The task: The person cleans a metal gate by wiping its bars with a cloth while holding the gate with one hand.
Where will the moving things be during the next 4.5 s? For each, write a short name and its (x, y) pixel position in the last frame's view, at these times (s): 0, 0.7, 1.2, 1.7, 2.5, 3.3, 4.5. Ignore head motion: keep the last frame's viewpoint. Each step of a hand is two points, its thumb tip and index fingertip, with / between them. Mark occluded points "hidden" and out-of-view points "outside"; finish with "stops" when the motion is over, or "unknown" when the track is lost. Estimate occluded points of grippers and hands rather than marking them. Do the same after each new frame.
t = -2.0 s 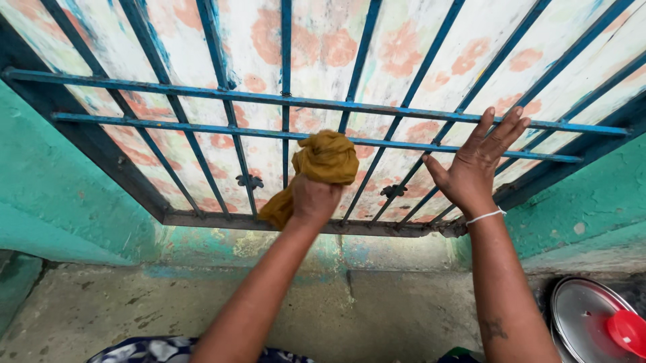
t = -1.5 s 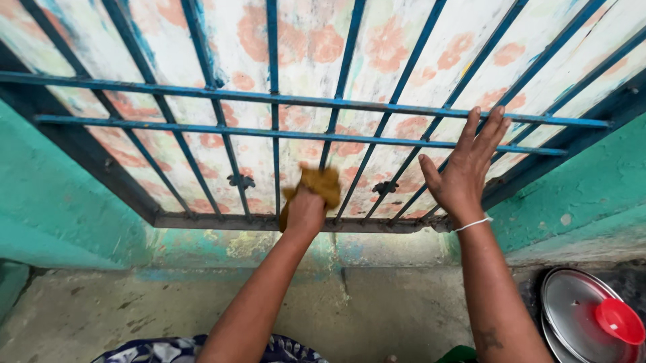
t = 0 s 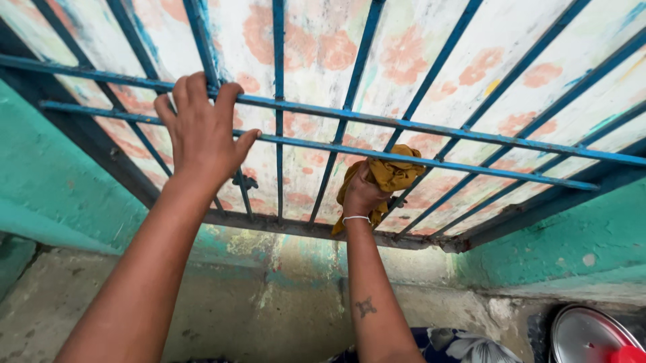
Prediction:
mustard yellow cloth: (389, 173) (437, 177) (407, 194) (470, 186) (424, 216) (465, 215) (582, 216)
right hand: (366, 161)/(387, 165) (418, 165)/(460, 172) (388, 189)/(410, 187) (470, 175)/(526, 188) (441, 216)/(473, 207) (450, 218)/(488, 217) outside

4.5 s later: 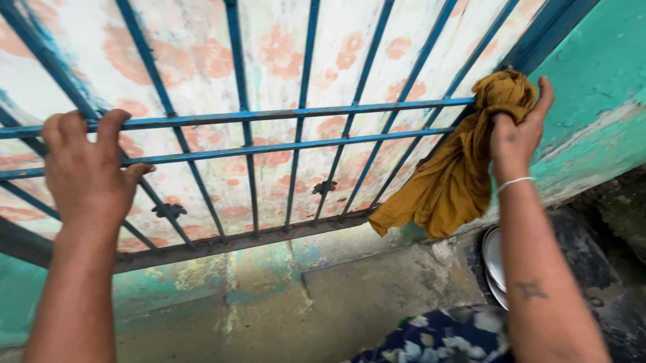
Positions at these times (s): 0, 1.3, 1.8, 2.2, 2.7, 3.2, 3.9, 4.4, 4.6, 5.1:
mustard yellow cloth: (466, 156) (444, 134) (442, 133) (447, 148) (409, 144) (420, 138) (419, 138) (434, 149) (432, 143) (361, 176)
right hand: (503, 118)/(537, 83) (474, 102)/(493, 80) (496, 104)/(483, 93) (471, 113)/(467, 106) (430, 123)/(448, 87) (438, 110)/(455, 77) (440, 107)/(452, 78) (483, 116)/(490, 103) (479, 108)/(474, 101) (388, 133)/(395, 122)

